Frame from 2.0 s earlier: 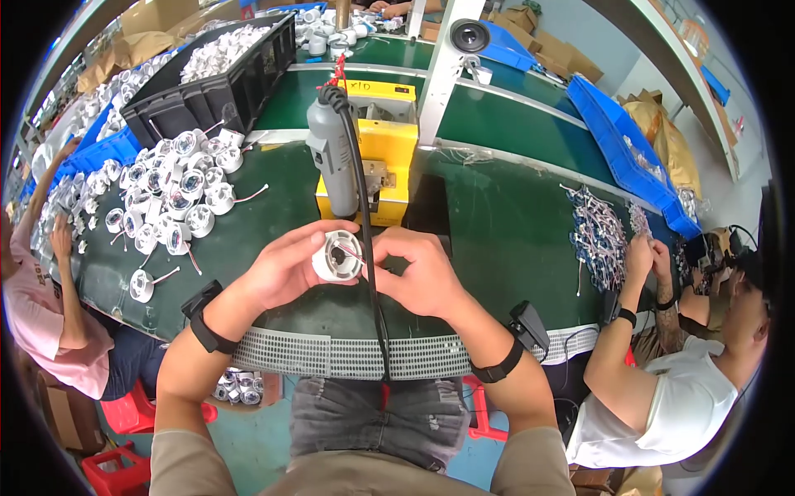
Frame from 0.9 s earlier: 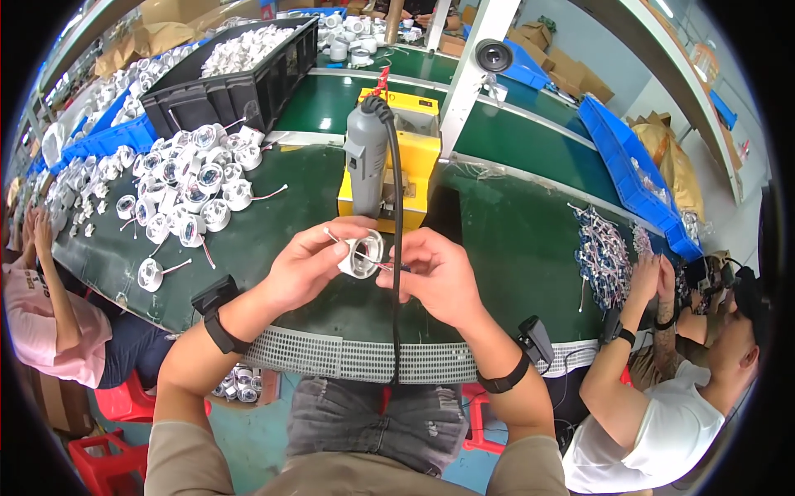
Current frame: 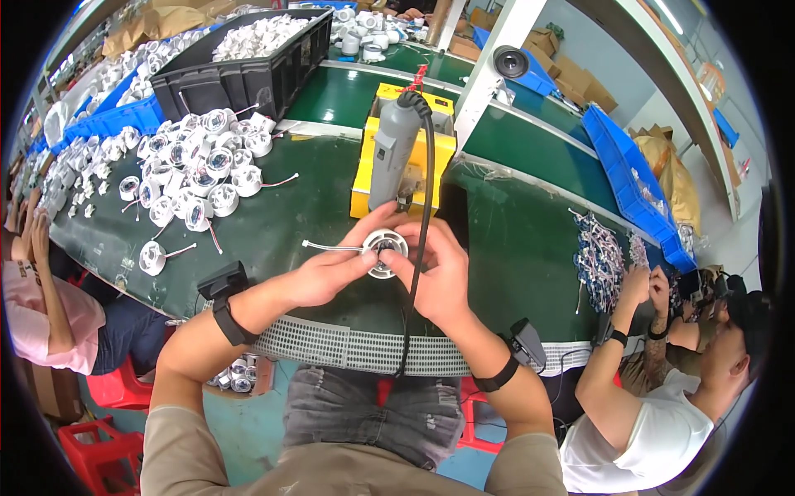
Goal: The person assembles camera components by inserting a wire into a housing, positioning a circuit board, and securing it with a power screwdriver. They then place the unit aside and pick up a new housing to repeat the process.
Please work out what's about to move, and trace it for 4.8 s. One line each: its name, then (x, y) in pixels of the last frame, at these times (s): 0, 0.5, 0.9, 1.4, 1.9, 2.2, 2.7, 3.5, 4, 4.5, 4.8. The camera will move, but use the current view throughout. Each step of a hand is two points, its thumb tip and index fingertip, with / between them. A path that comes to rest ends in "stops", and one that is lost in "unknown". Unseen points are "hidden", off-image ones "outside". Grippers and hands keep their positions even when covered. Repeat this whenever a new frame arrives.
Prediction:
grey power screwdriver: (393, 154) (388, 154) (470, 119) (464, 111) (464, 111) (464, 141) (438, 160) (410, 170) (392, 155) stops
white round camera housing with wired board: (385, 253) (368, 259) (366, 254) (366, 255) (368, 255) (367, 252) (366, 253) (345, 246) hidden hidden hidden
white round camera housing with wired board: hidden hidden hidden hidden hidden hidden hidden hidden (548, 232) (530, 221) (429, 239)
left hand: (376, 252)/(393, 206) (374, 257)/(387, 241) (372, 250)/(383, 239) (371, 249)/(382, 239) (371, 248)/(384, 240) (371, 245)/(382, 237) (371, 244)/(383, 237) (344, 234)/(351, 221) (278, 199)/(284, 175) (304, 211)/(304, 200) (358, 260)/(368, 248)
right hand: (386, 253)/(399, 230) (372, 207)/(415, 158) (445, 129)/(461, 108) (435, 128)/(448, 108) (428, 130)/(443, 111) (424, 159)/(437, 135) (399, 186)/(411, 158) (366, 202)/(380, 165) (504, 183)/(523, 178) (505, 223)/(532, 203) (392, 260)/(417, 206)

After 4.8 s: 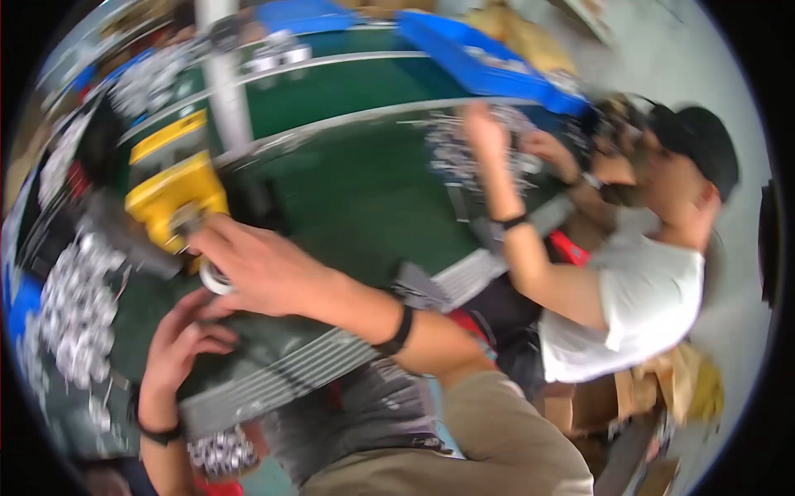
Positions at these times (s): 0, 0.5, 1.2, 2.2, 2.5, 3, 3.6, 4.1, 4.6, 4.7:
grey power screwdriver: (130, 238) (130, 238) (158, 144) (163, 214) (164, 214) (166, 211) (165, 215) (188, 192) (166, 224) (161, 228)
white round camera housing with wired board: (217, 274) (204, 327) (213, 315) (211, 313) (211, 314) (211, 314) (209, 314) (119, 282) (117, 296) (116, 296)
left hand: (195, 324)/(208, 299) (223, 314)/(234, 299) (226, 307)/(232, 288) (225, 305)/(230, 287) (223, 305)/(229, 287) (223, 304)/(229, 288) (222, 304)/(228, 288) (146, 292)/(139, 269) (142, 297)/(129, 283) (141, 298)/(128, 283)
right hand: (222, 303)/(200, 245) (208, 318)/(187, 259) (165, 146)/(179, 117) (164, 227)/(172, 198) (163, 231)/(169, 204) (161, 236)/(167, 212) (156, 247)/(161, 221) (171, 227)/(182, 198) (157, 270)/(164, 235) (156, 274)/(160, 237)

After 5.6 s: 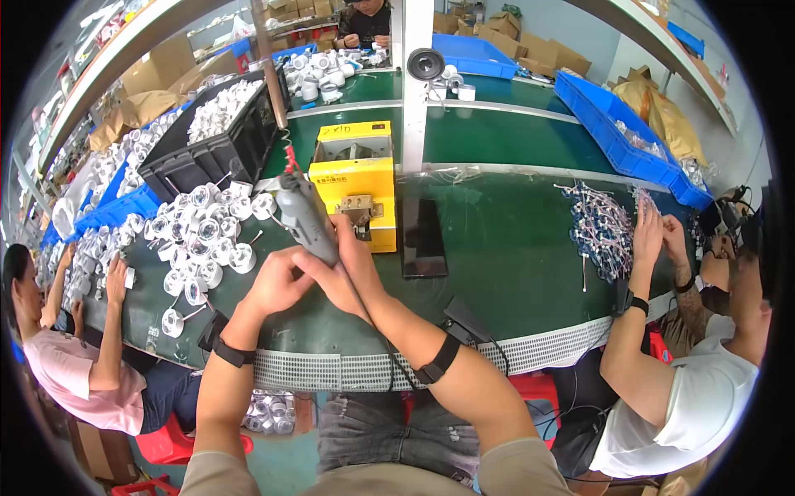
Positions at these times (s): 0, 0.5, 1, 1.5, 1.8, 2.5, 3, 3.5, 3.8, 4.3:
grey power screwdriver: (307, 219) (300, 219) (300, 220) (294, 218) (325, 199) stops
white round camera housing with wired board: hidden hidden hidden hidden (507, 230) (359, 296) (349, 284) (356, 293) (359, 299) (360, 303)
left hand: (315, 278)/(317, 266) (329, 287)/(335, 262) (323, 281)/(327, 265) (320, 274)/(321, 264) (326, 272)/(318, 259) (357, 296)/(378, 267) (359, 298)/(370, 259) (363, 305)/(373, 269) (361, 303)/(376, 273) (365, 303)/(380, 277)
right hand: (297, 254)/(317, 227) (295, 255)/(321, 213) (299, 258)/(316, 241) (298, 259)/(318, 232) (445, 174)/(472, 164) (369, 316)/(358, 278) (370, 304)/(359, 275) (380, 307)/(380, 289) (389, 309)/(389, 294) (382, 309)/(384, 294)

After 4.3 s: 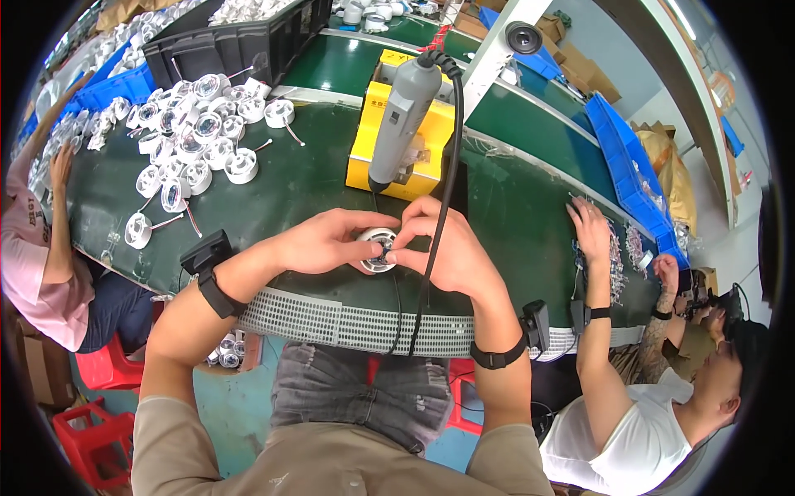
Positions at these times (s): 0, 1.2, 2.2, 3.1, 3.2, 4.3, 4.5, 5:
grey power screwdriver: (401, 124) (502, 93) (478, 138) (454, 135) (453, 134) (414, 112) stops
white round camera housing with wired board: (376, 249) (372, 246) (370, 240) (370, 240) (369, 240) (208, 142) stops
white round camera housing with wired board: hidden hidden hidden (511, 177) (511, 177) (511, 190) (453, 178) (359, 237)
left hand: (381, 251)/(397, 226) (376, 249)/(394, 233) (376, 242)/(388, 229) (375, 241)/(387, 230) (375, 241)/(387, 230) (326, 200)/(329, 196) (367, 236)/(381, 208) (349, 210)/(378, 224)
right hand: (395, 262)/(402, 246) (462, 96)/(480, 79) (433, 154)/(444, 130) (411, 161)/(421, 135) (410, 161)/(419, 135) (498, 194)/(516, 192) (435, 196)/(454, 189) (382, 218)/(384, 191)

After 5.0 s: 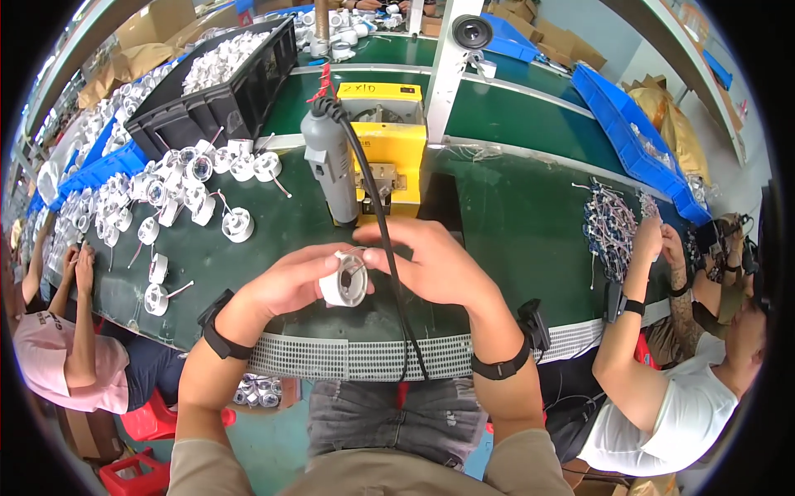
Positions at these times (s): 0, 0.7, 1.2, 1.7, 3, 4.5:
grey power screwdriver: (330, 165) (330, 165) (330, 165) (330, 165) (330, 165) (384, 130)
white round camera housing with wired board: (344, 280) (328, 251) (331, 245) (332, 249) (342, 267) (343, 262)
left hand: (335, 254)/(370, 259) (311, 210)/(356, 227) (309, 215)/(348, 208) (319, 233)/(352, 208) (357, 269)/(369, 237) (362, 252)/(372, 246)
right hand: (368, 255)/(366, 228) (356, 249)/(369, 251) (373, 239)/(375, 221) (354, 252)/(350, 231) (378, 224)/(400, 187) (405, 141)/(405, 124)

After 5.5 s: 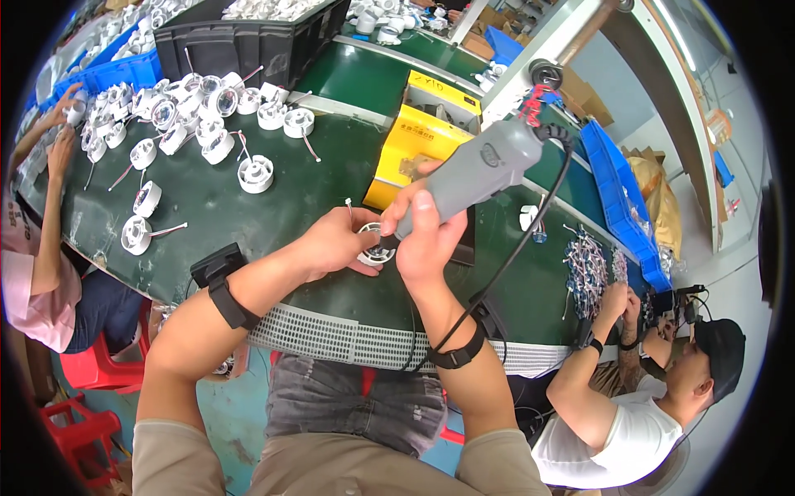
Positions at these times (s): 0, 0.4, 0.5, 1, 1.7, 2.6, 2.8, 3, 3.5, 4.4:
grey power screwdriver: (472, 174) (466, 172) (464, 155) stops
white round camera housing with wired board: (375, 244) (303, 164) (293, 155) (246, 112) stops
white round camera housing with wired board: (530, 219) (530, 219) (530, 219) (494, 201) (400, 239) (390, 233) (387, 225) (393, 229) (395, 224) (393, 214)
left hand: (381, 235)/(388, 230) (309, 181)/(307, 147) (274, 162)/(267, 112) (373, 261)/(388, 239) (382, 252)/(407, 223) (364, 217)/(395, 204) (356, 206)/(394, 195) (357, 220)/(391, 194) (358, 229)/(390, 185) (360, 224)/(374, 206)
right hand: (423, 189)/(424, 167) (488, 175)/(476, 153) (513, 170)/(521, 168) (477, 219)/(489, 191) (420, 227)/(404, 231) (426, 227)/(421, 230) (408, 233)/(412, 231) (409, 235)/(422, 235) (405, 239)/(413, 233) (422, 232)/(435, 221)

